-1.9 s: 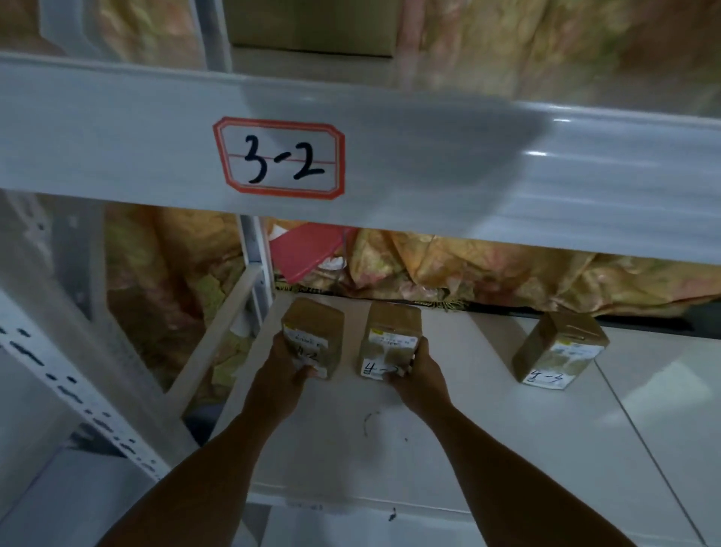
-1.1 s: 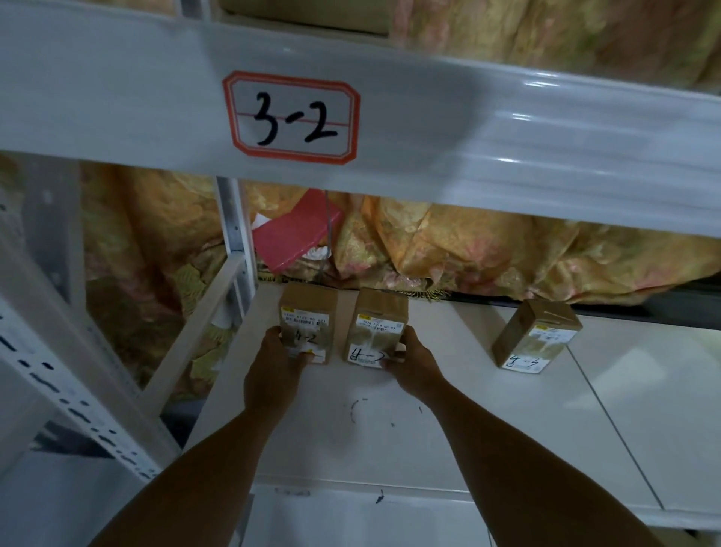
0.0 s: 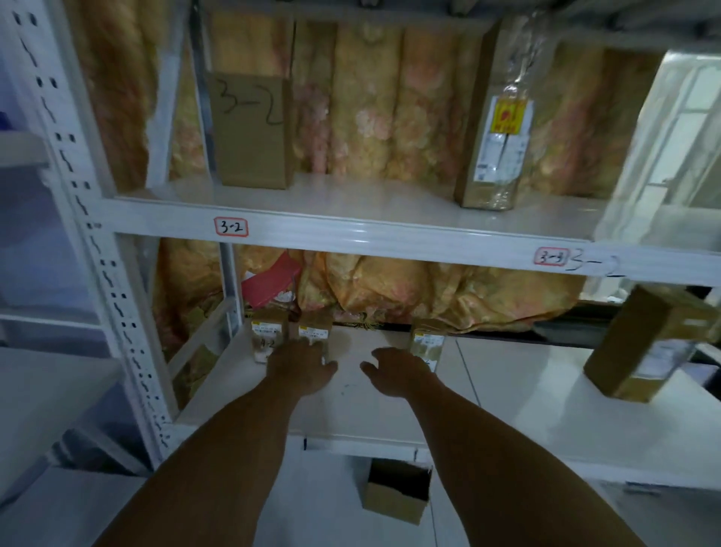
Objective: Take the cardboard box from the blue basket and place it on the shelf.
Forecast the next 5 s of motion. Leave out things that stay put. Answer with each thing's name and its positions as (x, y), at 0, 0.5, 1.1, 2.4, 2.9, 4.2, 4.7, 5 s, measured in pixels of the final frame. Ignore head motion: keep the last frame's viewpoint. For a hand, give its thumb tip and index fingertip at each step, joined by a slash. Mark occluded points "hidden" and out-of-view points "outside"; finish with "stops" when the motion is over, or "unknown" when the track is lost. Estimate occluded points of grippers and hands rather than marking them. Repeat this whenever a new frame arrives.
left hand: (336, 359)/(319, 349) (412, 373)/(377, 363) unknown
right hand: (362, 360)/(376, 350) (449, 374)/(454, 349) unknown

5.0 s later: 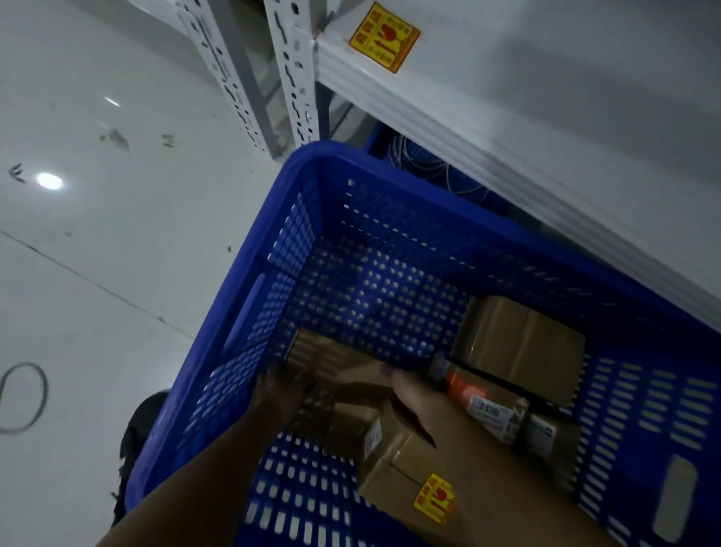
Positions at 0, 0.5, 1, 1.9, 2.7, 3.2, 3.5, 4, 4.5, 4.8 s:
wide flat cardboard box marked 3-2: (336, 380) (397, 346) (673, 416) hidden hidden hidden hidden hidden hidden hidden
right hand: (383, 366)/(401, 372) (472, 306)/(481, 336) outside/(714, 441) unknown

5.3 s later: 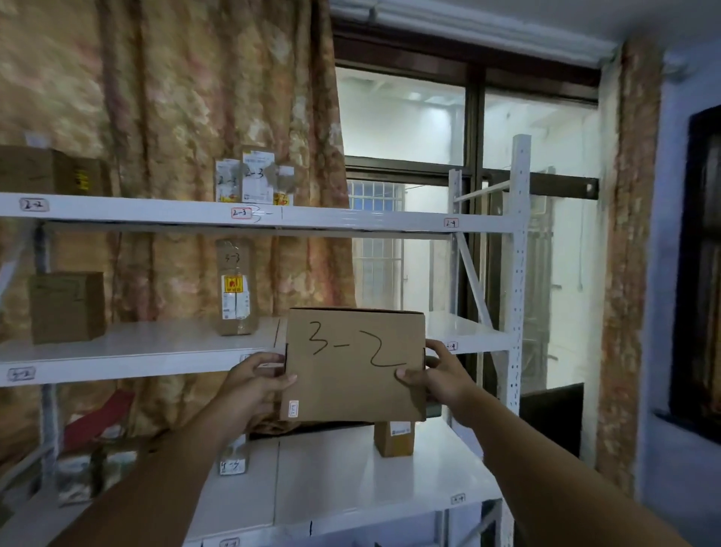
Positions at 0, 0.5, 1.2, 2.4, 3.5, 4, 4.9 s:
wide flat cardboard box marked 3-2: (355, 364) (398, 346) (191, 313) (147, 299) (119, 300) stops
small plain cardboard box marked 3-2: (68, 307) (68, 307) (68, 307) (69, 303) (45, 303) (37, 303) (21, 313)
left hand: (300, 382)/(290, 364) (341, 365)/(329, 352) (124, 338)/(122, 331) (97, 319)/(30, 302) (79, 323)/(12, 303) (73, 333)/(21, 328) (184, 345)/(177, 330)
right hand: (397, 373)/(414, 345) (423, 353)/(429, 328) (222, 322)/(246, 296) (169, 306)/(191, 293) (145, 314)/(174, 313) (138, 335)/(159, 326) (208, 345)/(240, 331)

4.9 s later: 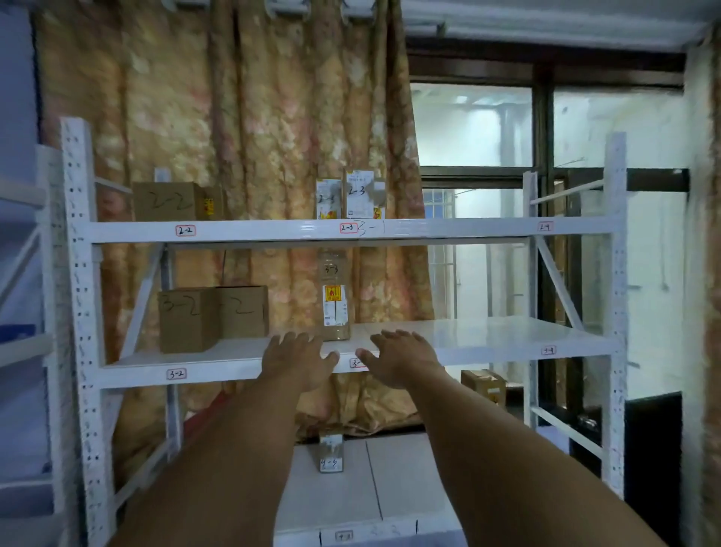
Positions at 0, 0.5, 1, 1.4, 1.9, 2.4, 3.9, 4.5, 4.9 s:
left hand: (335, 349)/(319, 336) (323, 405)/(311, 390) (151, 480)/(137, 464) unknown
right hand: (358, 348)/(374, 336) (369, 407)/(384, 385) (238, 460)/(262, 419) outside unknown

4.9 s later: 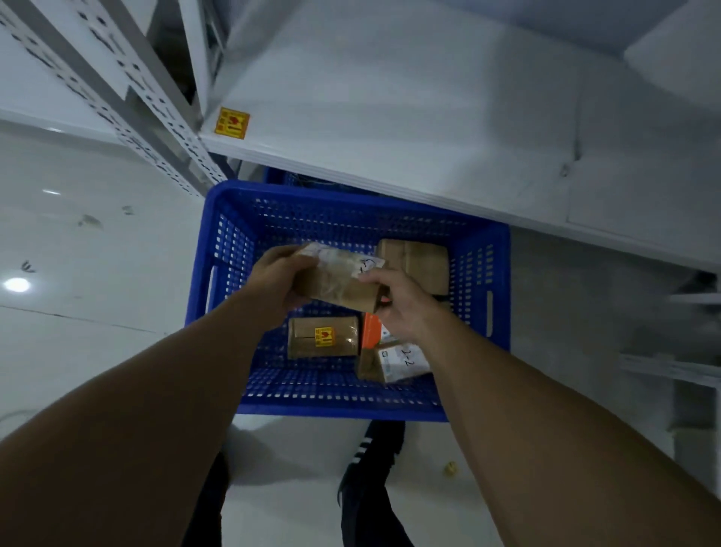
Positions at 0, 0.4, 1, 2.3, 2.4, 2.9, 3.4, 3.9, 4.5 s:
small labelled box marked 4-3: (338, 277) (451, 218) hidden hidden hidden hidden hidden hidden hidden
left hand: (316, 260)/(308, 252) (437, 203)/(437, 207) unknown
right hand: (354, 283)/(359, 280) (475, 288)/(455, 277) unknown

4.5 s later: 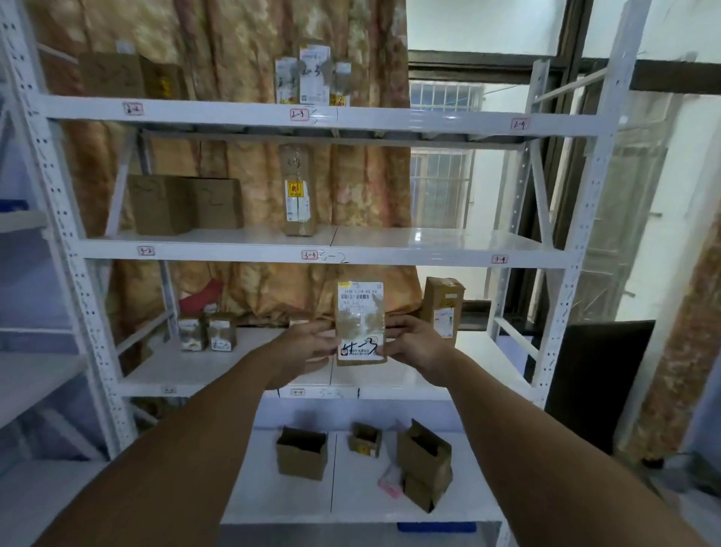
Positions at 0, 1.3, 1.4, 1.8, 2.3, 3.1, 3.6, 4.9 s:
small labelled box marked 4-3: (360, 323) (259, 218) (259, 193) (259, 147) (259, 211) (298, 322) (328, 336) (317, 319)
left hand: (339, 342)/(342, 330) (246, 241)/(244, 226) (247, 211)/(242, 197) (247, 167)/(239, 150) (245, 228)/(249, 217) (294, 337)/(292, 333) (324, 359)/(318, 341) (315, 335)/(313, 329)
right hand: (377, 356)/(379, 330) (270, 244)/(270, 221) (271, 215)/(272, 194) (267, 173)/(271, 147) (272, 229)/(274, 213) (305, 337)/(311, 326) (324, 352)/(330, 342) (324, 330)/(338, 328)

